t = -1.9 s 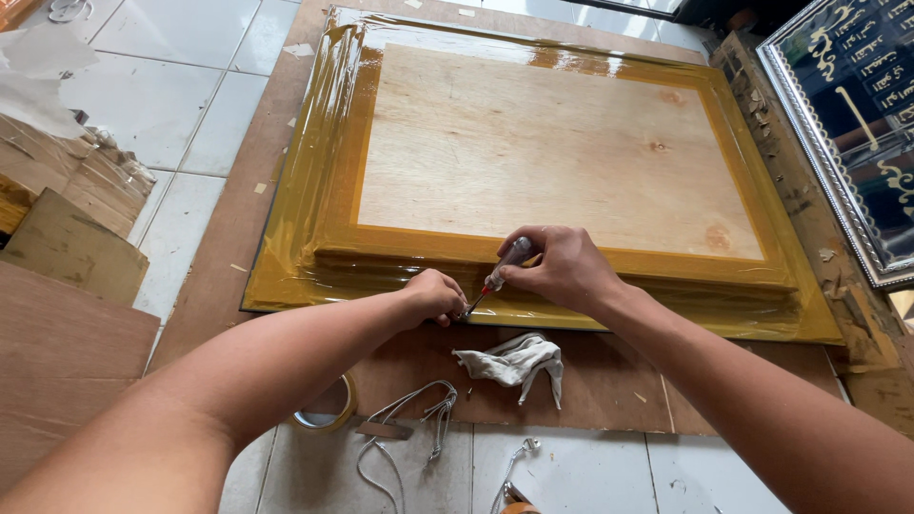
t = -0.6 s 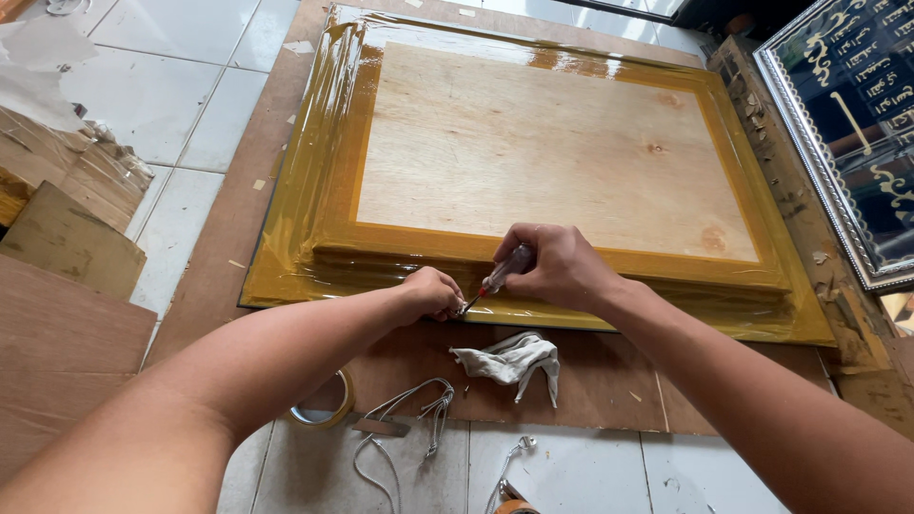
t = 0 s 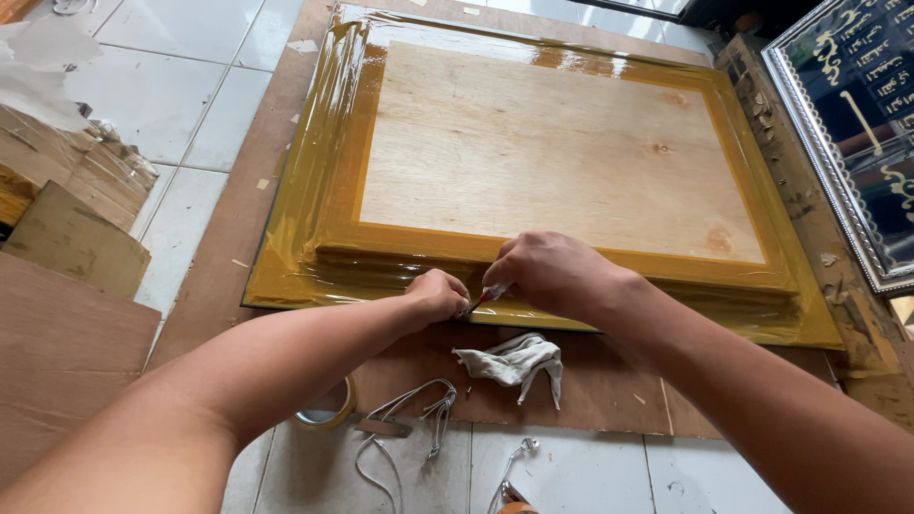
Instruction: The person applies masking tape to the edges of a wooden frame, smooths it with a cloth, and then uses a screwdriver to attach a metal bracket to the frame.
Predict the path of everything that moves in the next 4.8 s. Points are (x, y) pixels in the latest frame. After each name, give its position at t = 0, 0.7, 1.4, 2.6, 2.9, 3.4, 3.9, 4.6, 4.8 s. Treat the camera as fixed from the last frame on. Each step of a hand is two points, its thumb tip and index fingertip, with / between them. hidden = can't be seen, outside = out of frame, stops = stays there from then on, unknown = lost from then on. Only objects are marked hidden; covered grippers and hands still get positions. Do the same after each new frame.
left hand: (467, 305)/(470, 298) (468, 306)/(471, 299) (468, 308)/(471, 301) (470, 310)/(471, 301) (469, 309)/(471, 300) (468, 307)/(472, 302) (468, 306)/(472, 302) (468, 303)/(469, 301) (462, 285)/(464, 285)
right hand: (507, 290)/(495, 299) (471, 267)/(521, 291) (506, 288)/(495, 296) (511, 283)/(534, 298) (516, 297)/(501, 305) (513, 290)/(499, 302) (495, 299)/(486, 304) (494, 277)/(527, 293) (522, 289)/(504, 305)

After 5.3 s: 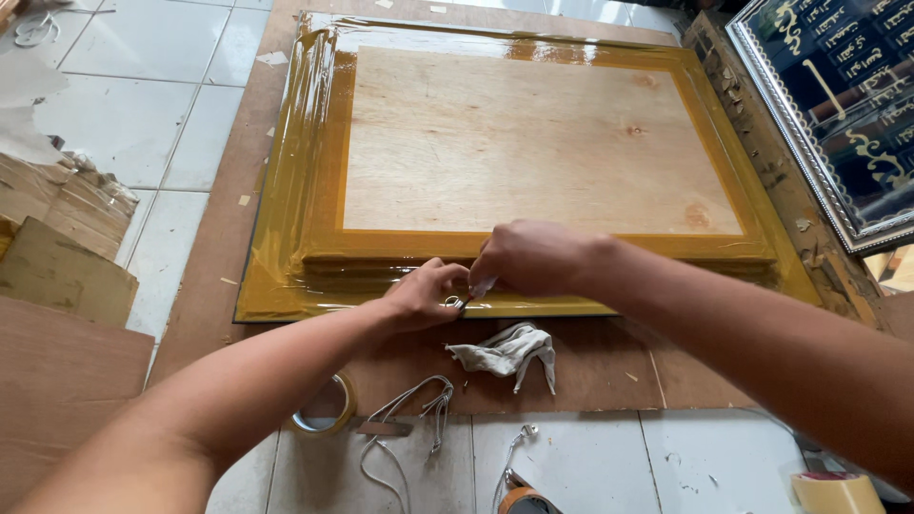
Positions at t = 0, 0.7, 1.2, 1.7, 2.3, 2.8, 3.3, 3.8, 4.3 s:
left hand: (461, 313)/(471, 277) (433, 316)/(448, 290) (452, 321)/(458, 299) (452, 321)/(460, 302) stops
right hand: (488, 279)/(475, 296) (471, 272)/(483, 280) (473, 271)/(495, 276) (449, 292)/(504, 287) (475, 280)/(499, 285) (477, 273)/(502, 268) (476, 260)/(513, 258) (473, 270)/(502, 267) (492, 292)/(501, 283)

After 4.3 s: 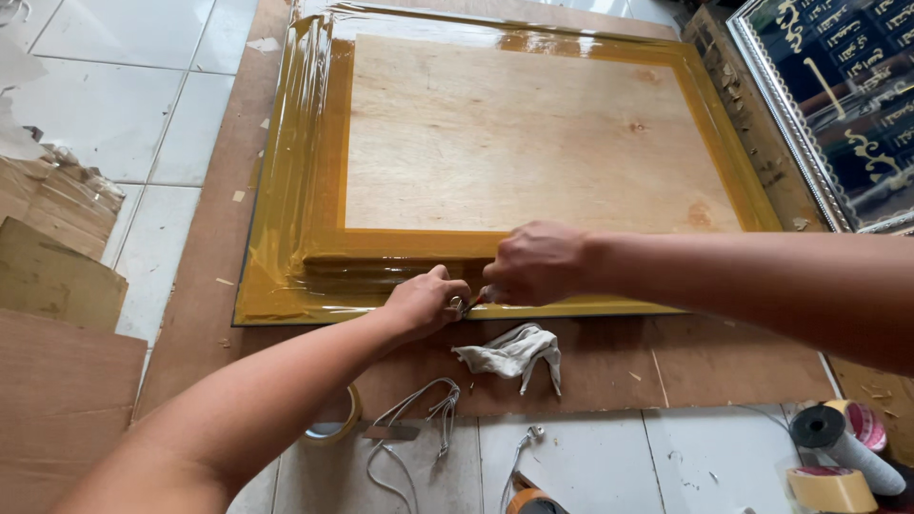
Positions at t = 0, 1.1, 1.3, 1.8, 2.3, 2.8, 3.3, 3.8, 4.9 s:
left hand: (459, 316)/(465, 304) (458, 316)/(465, 303) (460, 316)/(469, 302) (456, 315)/(468, 302) (458, 316)/(467, 302) (452, 331)/(464, 303) stops
right hand: (499, 294)/(507, 284) (514, 294)/(485, 311) (499, 285)/(492, 277) (505, 299)/(482, 302) (511, 298)/(486, 310) (521, 282)/(491, 295) (497, 294)/(482, 253) (512, 282)/(506, 269) (491, 300)/(482, 294)

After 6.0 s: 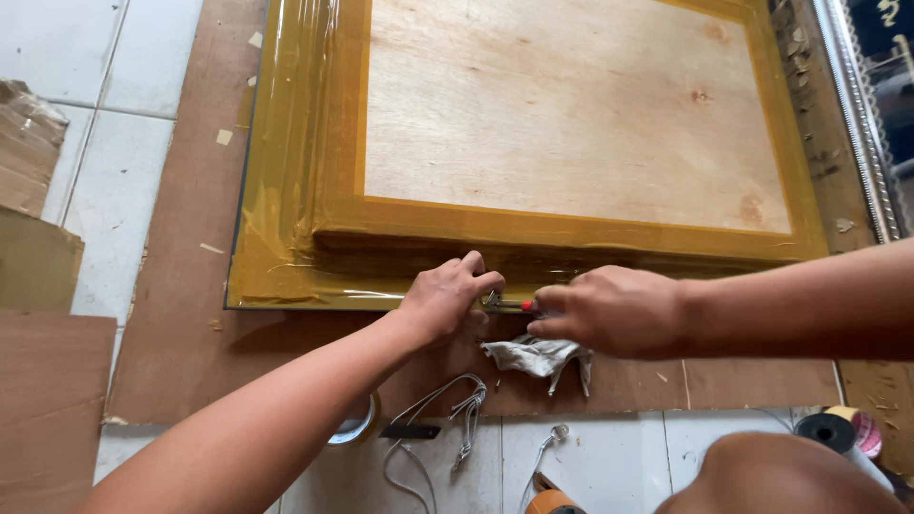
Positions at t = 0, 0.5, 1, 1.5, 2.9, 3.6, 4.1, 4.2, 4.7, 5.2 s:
clear-handled screwdriver with red collar: (537, 307) (544, 302) (544, 290) (542, 290) (555, 296) (613, 327) (606, 318) (606, 321) (609, 329) (605, 334)
small dark screw: (497, 384) (497, 384) (497, 384) (497, 384) (497, 384) (508, 333) (516, 297) (517, 290) (535, 289) (533, 294)
left hand: (481, 322)/(492, 290) (482, 319)/(491, 287) (482, 316)/(493, 286) (480, 318)/(491, 284) (499, 331)/(493, 291) (491, 370)/(491, 370) (506, 282)/(503, 273) (508, 288)/(509, 274) (529, 294)/(529, 281) (530, 294)/(530, 283)
right hand: (576, 322)/(527, 328) (599, 315)/(549, 319) (579, 317)/(525, 268) (547, 285)/(543, 253) (560, 298)/(562, 290) (623, 335)/(600, 334) (618, 335)/(605, 329) (619, 338)/(606, 330) (626, 348)/(610, 339) (621, 352)/(606, 343)

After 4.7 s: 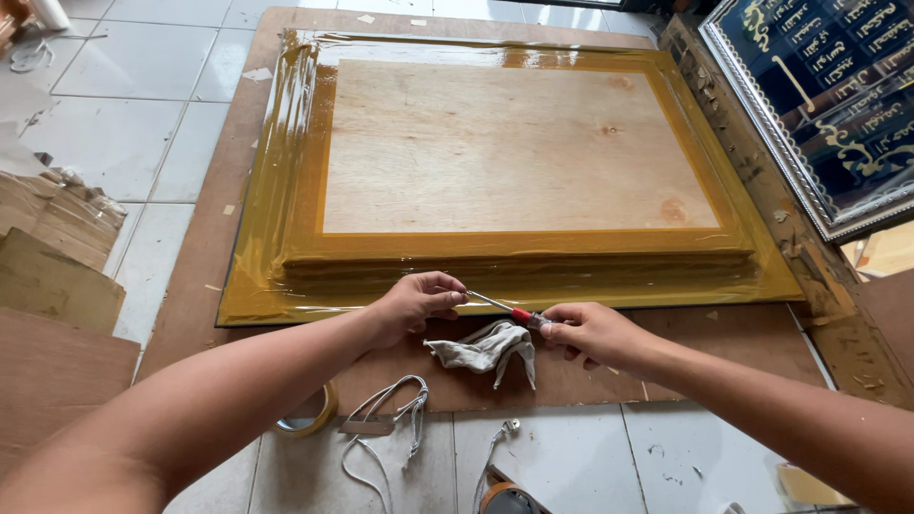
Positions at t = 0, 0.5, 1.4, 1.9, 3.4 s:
clear-handled screwdriver with red collar: (533, 320) (530, 324) (502, 296) (479, 273) (449, 271)
small dark screw: (464, 293) (462, 296) (449, 303) (444, 301) (435, 309)
left hand: (462, 299)/(463, 289) (462, 298)/(464, 291) (448, 304)/(453, 298) (426, 298)/(448, 273) (426, 322)/(434, 300)
right hand: (547, 333)/(539, 330) (542, 336)/(535, 334) (515, 305)/(505, 289) (489, 275)/(475, 269) (437, 260)/(451, 258)

